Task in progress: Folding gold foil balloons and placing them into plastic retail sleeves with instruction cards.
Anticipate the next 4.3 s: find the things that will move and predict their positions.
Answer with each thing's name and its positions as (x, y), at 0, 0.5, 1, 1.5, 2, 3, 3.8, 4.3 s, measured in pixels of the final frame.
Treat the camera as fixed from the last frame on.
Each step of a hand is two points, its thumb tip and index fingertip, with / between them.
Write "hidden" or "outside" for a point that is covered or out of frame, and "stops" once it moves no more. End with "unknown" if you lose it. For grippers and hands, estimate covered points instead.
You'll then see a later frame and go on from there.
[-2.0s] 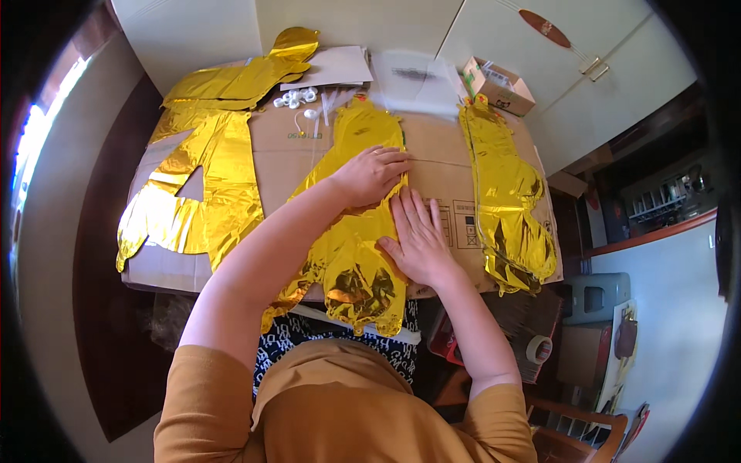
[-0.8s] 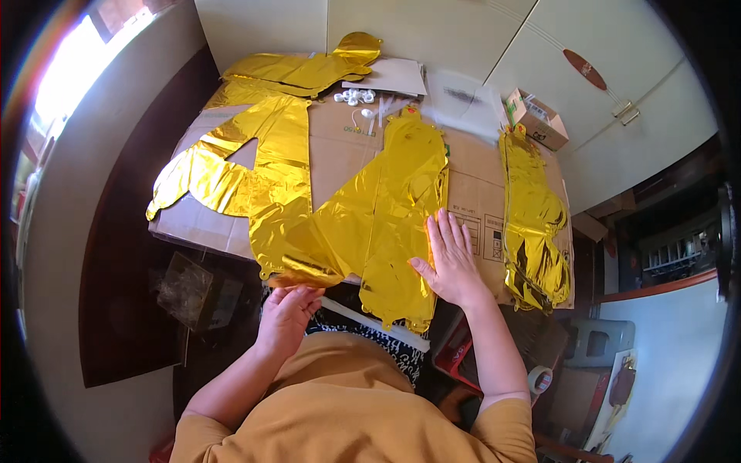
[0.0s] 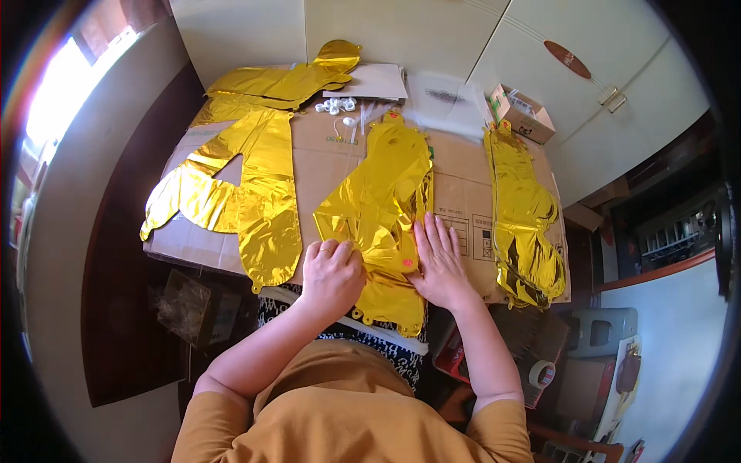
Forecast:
gold foil letter balloon bundle: (388, 220) (393, 219) (400, 219) (412, 224) stops
left hand: (364, 271)/(358, 252) (355, 299)/(372, 270) (376, 256)/(385, 224) (385, 250)/(393, 214) (381, 245)/(391, 209) (381, 248)/(384, 210) (380, 257)/(385, 209) (377, 237)/(384, 207)
right hand: (402, 267)/(422, 221) (424, 267)/(420, 221) (430, 259)/(420, 220) (445, 259)/(433, 223) (450, 246)/(451, 219) (435, 262)/(435, 236) (396, 280)/(398, 247) (377, 299)/(377, 266)

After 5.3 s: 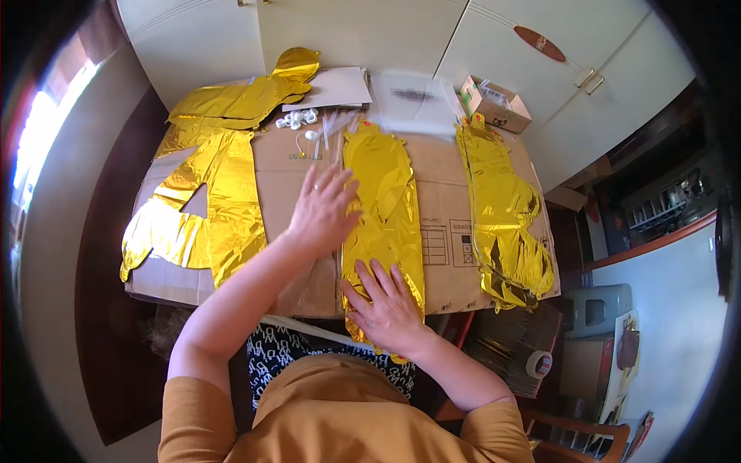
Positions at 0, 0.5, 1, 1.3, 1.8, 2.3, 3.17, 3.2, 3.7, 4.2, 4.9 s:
gold foil letter balloon bundle: (382, 233) (378, 221) (379, 216) (379, 220) (380, 222) (384, 224) (376, 217) (375, 217) (375, 216) (375, 322) (375, 322)
FALL printed insert card: (332, 88) (332, 88) (332, 88) (332, 88) (332, 88) (332, 88) (328, 89) (327, 91) (332, 90) (408, 218) (386, 234)
left hand: (358, 219)/(354, 187) (372, 265)/(364, 217) (378, 285)/(381, 230) (390, 295)/(392, 241) (390, 296)/(391, 242) (391, 280)/(392, 232) (395, 273)/(396, 231) (394, 272)/(395, 231) (389, 267)/(393, 227) (368, 231)/(338, 176) (346, 261)/(350, 230)
right hand: (351, 315)/(344, 282) (394, 264)/(392, 232) (399, 222)/(410, 185) (397, 217)/(408, 181) (397, 247)/(412, 205) (398, 266)/(417, 224) (346, 113)/(346, 109) (346, 113)/(345, 110) (363, 87)/(363, 88) (425, 256)/(427, 235) (434, 258)/(439, 234)

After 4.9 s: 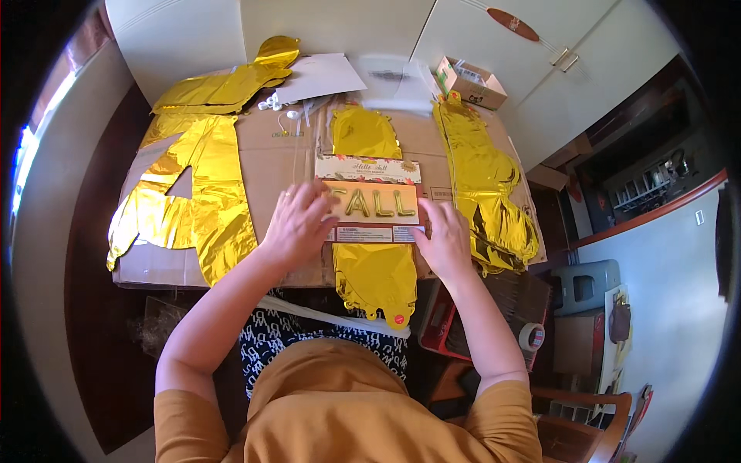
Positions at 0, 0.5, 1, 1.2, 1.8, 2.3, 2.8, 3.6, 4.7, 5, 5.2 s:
gold foil letter balloon bundle: (373, 255) (382, 260) (386, 270) (388, 271) (389, 220) (387, 211) (392, 209) hidden (373, 158) (364, 146) (367, 154)
FALL printed insert card: (369, 200) (373, 211) (378, 218) (378, 218) (379, 199) (376, 196) (377, 197) (390, 163) (379, 233) (372, 232) (371, 236)
left hand: (331, 231)/(334, 199) (332, 293)/(350, 263) (333, 284)/(349, 263) (335, 279)/(348, 262) (338, 247)/(332, 235) (391, 299)/(409, 255) (389, 312)/(385, 248) unknown
right hand: (418, 225)/(421, 200) (426, 261)/(410, 249) (423, 278)/(412, 260) (419, 275)/(411, 260) (410, 263)/(421, 248) (407, 256)/(428, 208) (407, 256)/(422, 216) (449, 148)/(454, 141) (400, 159)/(412, 153) (391, 232)/(405, 197) (391, 247)/(406, 210)

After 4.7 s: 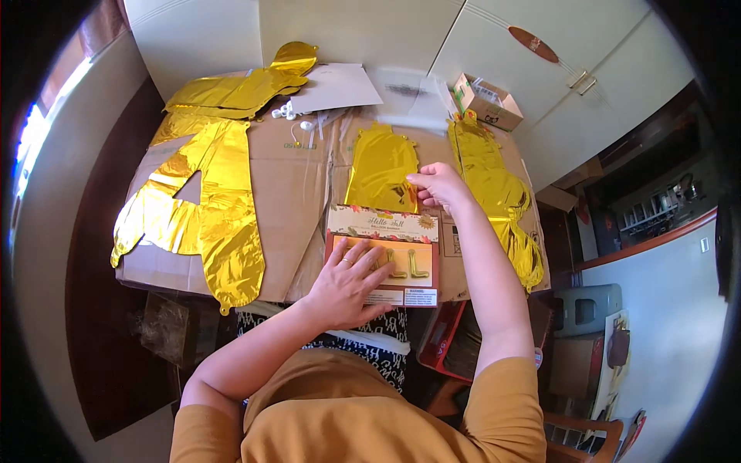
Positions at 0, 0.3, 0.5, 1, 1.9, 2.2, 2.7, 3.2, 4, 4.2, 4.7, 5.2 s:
gold foil letter balloon bundle: (382, 185) (379, 185) (383, 189) (378, 204) (377, 203) (363, 209) (415, 223) (374, 267) (381, 232) stops
FALL printed insert card: (383, 256) (377, 256) (376, 259) (383, 286) (388, 273) (384, 279) (367, 249) (425, 306) (331, 235) (327, 235) (331, 240) (366, 313)
left hand: (385, 307)/(390, 264) (360, 278)/(345, 229) (350, 244)/(328, 211) (351, 282)/(329, 246) (346, 308)/(335, 289) (349, 321)/(335, 289) (348, 300)/(336, 267) (340, 335)/(317, 290) (359, 296)/(365, 267) (352, 296)/(357, 269) (337, 276)/(332, 254) (342, 270)/(329, 232)
right hand: (409, 179)/(421, 172) (395, 253)/(411, 218) (395, 268)/(412, 232) (402, 289)/(414, 249) (396, 306)/(394, 277) (391, 313)/(389, 292) (451, 292)/(463, 273) (400, 334)/(399, 317) (434, 280)/(438, 280) (424, 277)/(428, 279) (423, 279)/(424, 274) (415, 286)/(417, 275)

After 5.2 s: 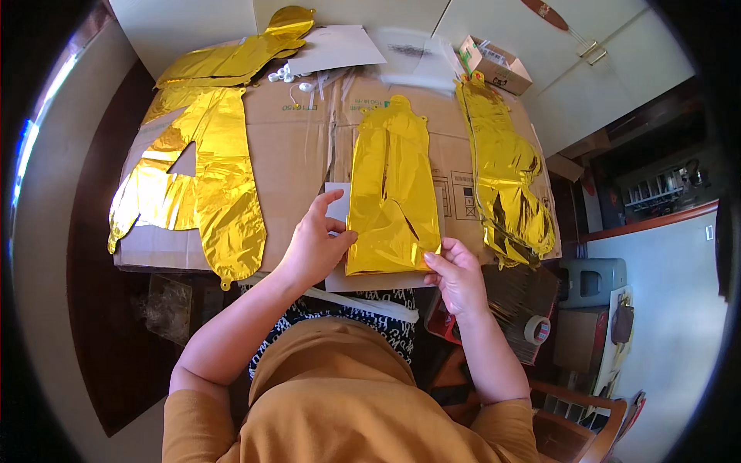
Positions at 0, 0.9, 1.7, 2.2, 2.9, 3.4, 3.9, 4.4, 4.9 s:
FALL printed insert card: (376, 280) (373, 281) (347, 275) (435, 242) (380, 278) (340, 208) (341, 196) (356, 275) (367, 276)
left hand: (351, 235)/(336, 195) (353, 230)/(347, 183) (352, 228)/(348, 175) (343, 219)/(344, 174) (342, 272)/(351, 256) (346, 270)/(351, 254) (356, 238)/(345, 212) (351, 239)/(336, 200) (348, 238)/(334, 199)
right hand: (428, 252)/(429, 240) (414, 259)/(430, 238) (367, 282)/(370, 252) (360, 284)/(355, 256) (407, 277)/(406, 277) (385, 253)/(380, 256) (385, 253)/(384, 261) (394, 251)/(384, 260) (414, 248)/(407, 248)

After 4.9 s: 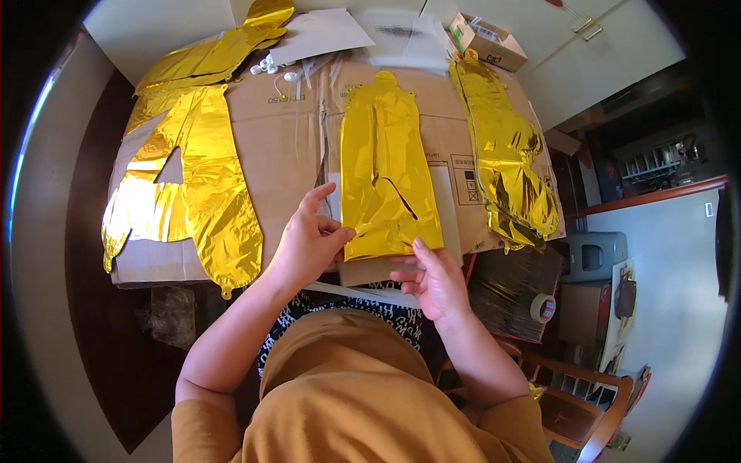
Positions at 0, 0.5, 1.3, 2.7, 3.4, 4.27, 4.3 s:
gold foil letter balloon bundle: (386, 170) (387, 169) (386, 171) (387, 172) (396, 178) (401, 196) (401, 197)
FALL printed insert card: (370, 271) (389, 271) (389, 272) (394, 276) (374, 225) stops
left hand: (348, 233)/(330, 192) (348, 230)/(332, 191) (347, 243)/(327, 195) (355, 260)/(346, 231) (375, 257)/(362, 247) (385, 295)/(388, 261) (385, 293)/(388, 260)
right hand: (418, 238)/(410, 237) (438, 232)/(434, 237) (434, 238)/(431, 241) (436, 238)/(435, 230) (448, 244)/(444, 237) (448, 274)/(458, 248) (442, 276)/(449, 246)

